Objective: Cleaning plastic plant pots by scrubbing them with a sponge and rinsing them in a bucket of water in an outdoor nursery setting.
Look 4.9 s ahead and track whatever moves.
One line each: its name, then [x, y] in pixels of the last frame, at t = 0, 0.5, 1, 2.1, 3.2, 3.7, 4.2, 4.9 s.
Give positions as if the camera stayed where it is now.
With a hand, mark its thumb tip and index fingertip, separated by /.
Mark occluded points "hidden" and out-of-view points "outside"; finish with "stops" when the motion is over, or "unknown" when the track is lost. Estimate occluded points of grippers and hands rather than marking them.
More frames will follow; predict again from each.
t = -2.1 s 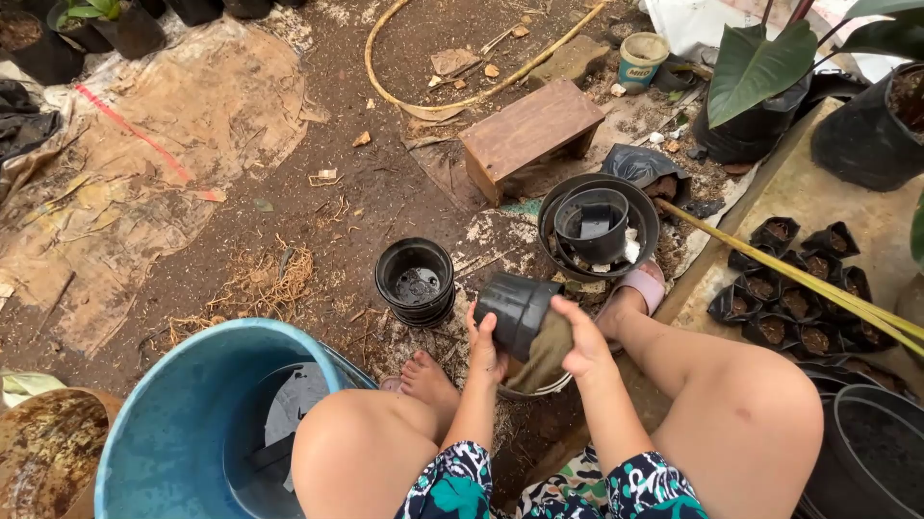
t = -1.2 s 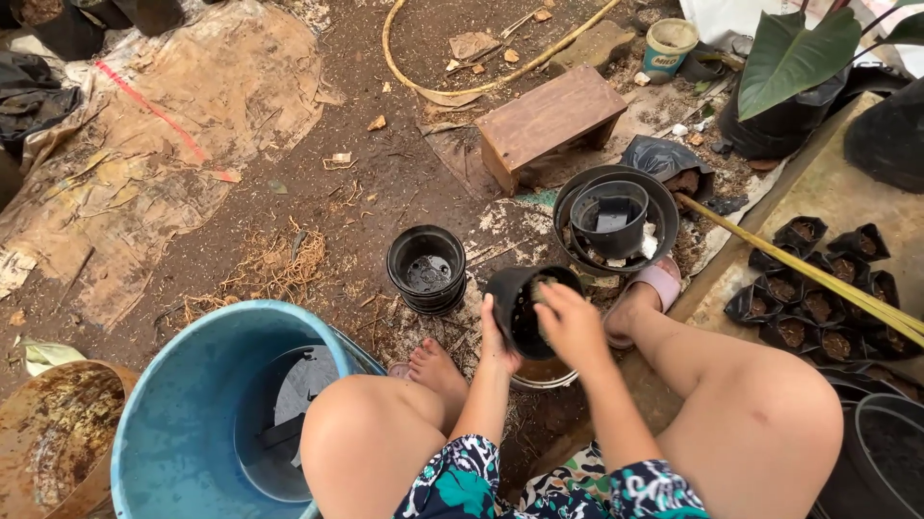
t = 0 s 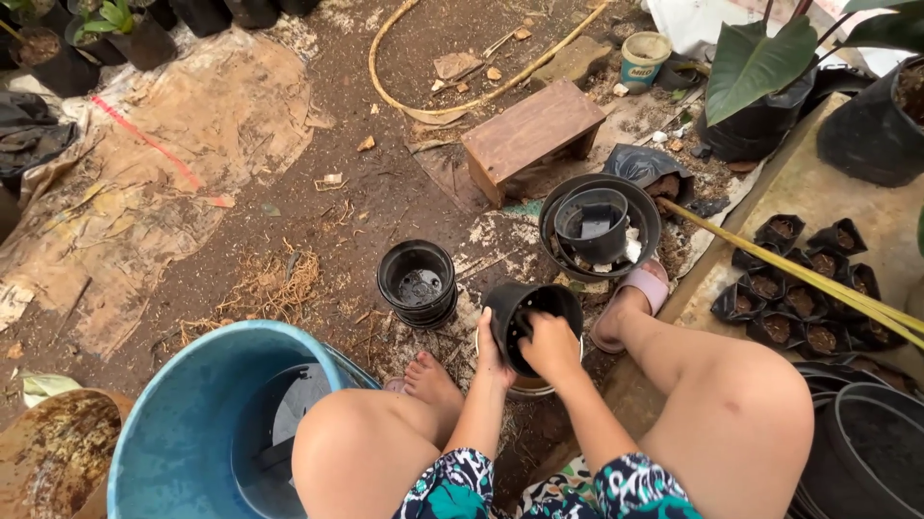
small black plastic pot: [533, 320] [518, 314] [519, 304] [506, 295] [533, 286] [514, 308] [536, 296] [541, 335]
olive-green scrubbing rag: hidden [546, 331] [562, 327] [561, 275] [530, 301] [535, 282] [541, 349] [533, 279]
left hand: [486, 302]/[518, 308] [487, 296]/[510, 298] [497, 299]/[460, 292] [514, 305]/[453, 291] [516, 309]/[517, 296] [532, 316]/[538, 311] [495, 302]/[502, 287] [524, 324]/[526, 324]
right hand: [524, 340]/[525, 320] [544, 302]/[544, 285] [568, 303]/[572, 279] [558, 290]/[560, 267] [520, 329]/[518, 303] [533, 301]/[517, 290] [599, 315]/[578, 289] [529, 295]/[529, 283]

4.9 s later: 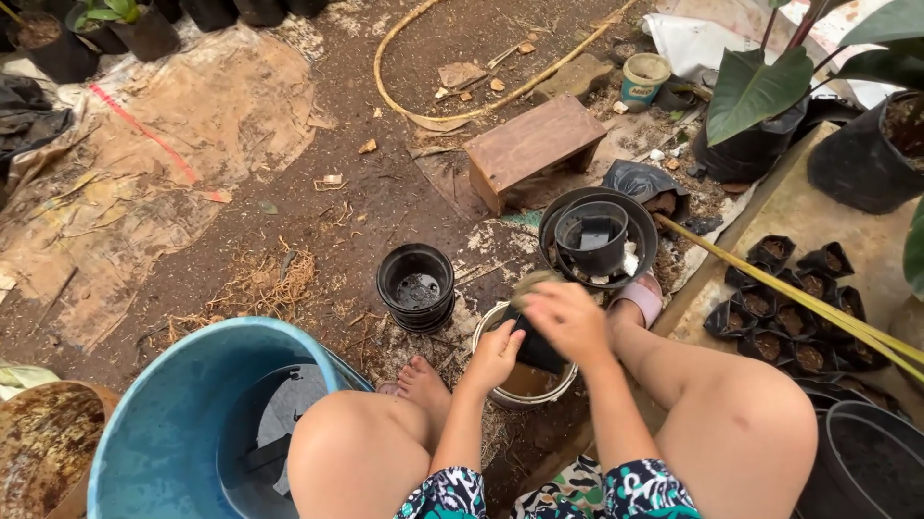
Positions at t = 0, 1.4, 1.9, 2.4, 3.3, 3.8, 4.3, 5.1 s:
small black plastic pot: [537, 343] hidden [526, 368] [501, 327] [527, 373] hidden hidden hidden
olive-green scrubbing rag: [533, 287] hidden hidden [548, 337] [528, 314] [535, 319] [519, 322] [528, 332]
left hand: [521, 332]/[523, 332] [518, 388]/[514, 374] [516, 365]/[519, 362] [549, 364]/[524, 310] [512, 319]/[505, 289] [551, 365]/[512, 296] [537, 350]/[526, 326] [546, 360]/[511, 310]
right hand: [528, 303]/[528, 291] [578, 335]/[580, 322] [532, 332]/[534, 327] [562, 307]/[547, 294] [522, 335]/[532, 299] [542, 342]/[548, 286] [528, 322]/[522, 287] [514, 311]/[519, 311]

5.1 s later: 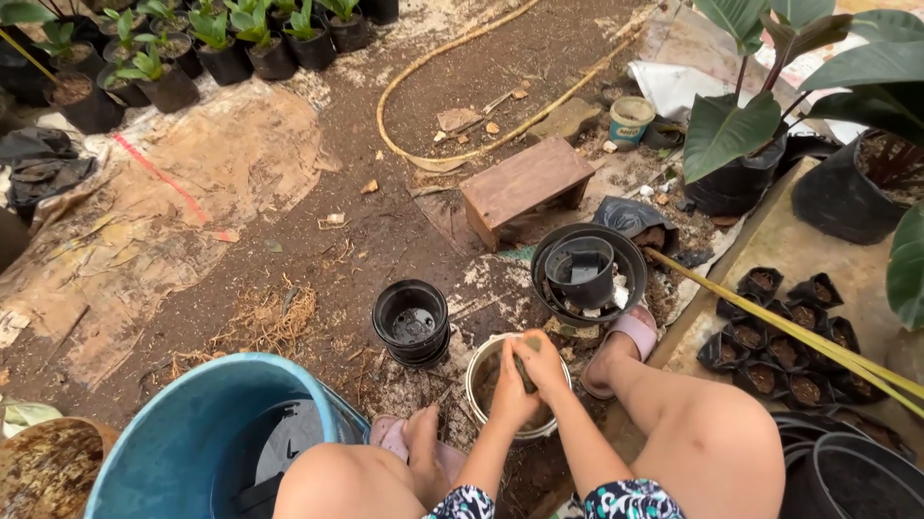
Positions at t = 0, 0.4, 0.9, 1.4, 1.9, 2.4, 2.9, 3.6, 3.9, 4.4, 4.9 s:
olive-green scrubbing rag: [525, 363] [530, 356] [523, 353] [521, 356] [541, 322] [571, 312] [588, 299] [573, 299] [578, 299] [563, 301] [574, 303]
left hand: [543, 392]/[508, 342] [542, 370]/[543, 374] [549, 386]/[538, 384] [539, 383]/[540, 396] [547, 410]/[530, 404] [522, 424]/[522, 420] [527, 416]/[525, 383] [501, 388]/[496, 376] [505, 391]/[498, 396] [502, 410]/[517, 359] [499, 403]/[514, 368]
right hand: [511, 343]/[516, 342] [523, 349]/[516, 304] [506, 366]/[509, 354] [505, 353]/[516, 362] [520, 312]/[525, 318] [540, 304]/[550, 299] [555, 284]/[561, 285] [543, 281]/[550, 285] [547, 283]/[553, 286] [533, 289]/[539, 291] [561, 282]/[580, 267]

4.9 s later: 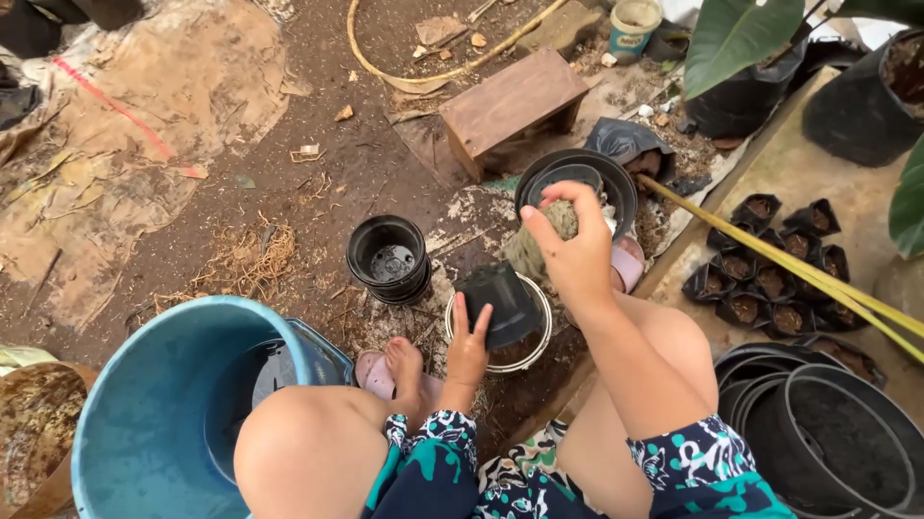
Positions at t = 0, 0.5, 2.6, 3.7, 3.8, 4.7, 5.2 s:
small black plastic pot: [498, 304] [497, 288] [497, 301] [508, 327] [499, 328] [504, 296] [507, 292]
olive-green scrubbing rag: [543, 235] [523, 235] hidden [536, 300] [518, 310] [533, 305] [537, 303]
left hand: [477, 334]/[490, 301] [473, 301]/[459, 286] [476, 299]/[482, 300] [485, 301]/[496, 307] [490, 296]/[504, 306] [480, 289]/[519, 318] [498, 300]/[487, 322]
right hand: [529, 212]/[551, 195] [562, 175]/[557, 198] unknown

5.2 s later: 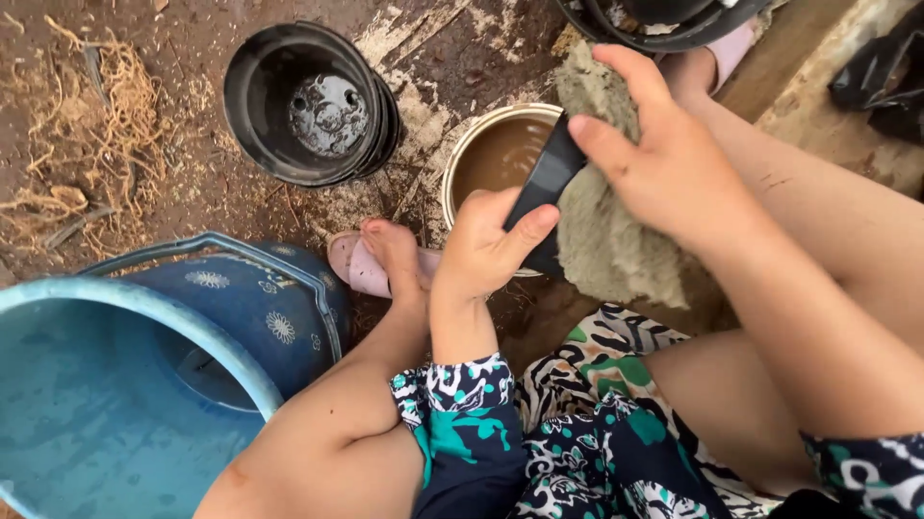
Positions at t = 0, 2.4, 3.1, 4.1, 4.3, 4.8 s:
small black plastic pot: [554, 187] hidden hidden outside outside outside
olive-green scrubbing rag: [614, 202] outside outside outside outside outside
right hand: [578, 124]/[592, 57] outside outside outside outside outside

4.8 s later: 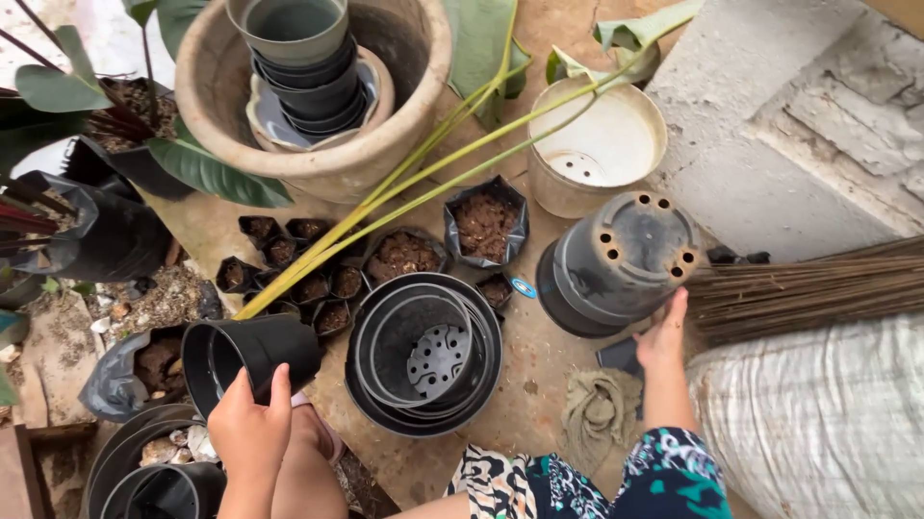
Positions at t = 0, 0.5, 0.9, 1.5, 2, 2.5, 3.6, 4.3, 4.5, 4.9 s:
small black plastic pot: [251, 360] [242, 369] [245, 363] [240, 374] [231, 390] [217, 386] [233, 383] [247, 378] stops
grey plastic pot with drainage holes: [628, 257] [651, 291] [730, 340] [680, 334] [679, 349] [685, 132] [655, 219] [689, 197] [694, 190] [658, 246]
large glossy black pot: [559, 296] [565, 290] [575, 281] [583, 348] [583, 348] [583, 348] [583, 348] [583, 348] [583, 348] [574, 356]
white plastic pot: [596, 147] [596, 147] [596, 147] [596, 147] [596, 147] [596, 147] [616, 203] [668, 248] stops
left hand: [280, 369]/[259, 409] [272, 375]/[253, 414] [271, 370]/[243, 418] [261, 381]/[237, 428] [258, 393]/[231, 444] [242, 389]/[218, 441] [251, 391]/[234, 411] [261, 383]/[241, 384] [258, 380]/[242, 386] [257, 389]/[238, 389]
right hand: [691, 292]/[679, 288] [706, 307]/[690, 275] [737, 372]/[683, 330] [697, 397]/[700, 399] [704, 339]/[707, 322] [705, 196]/[721, 174] [697, 255]/[695, 239] [770, 200]/[754, 196] [757, 217]/[767, 205] [597, 334]/[625, 310]

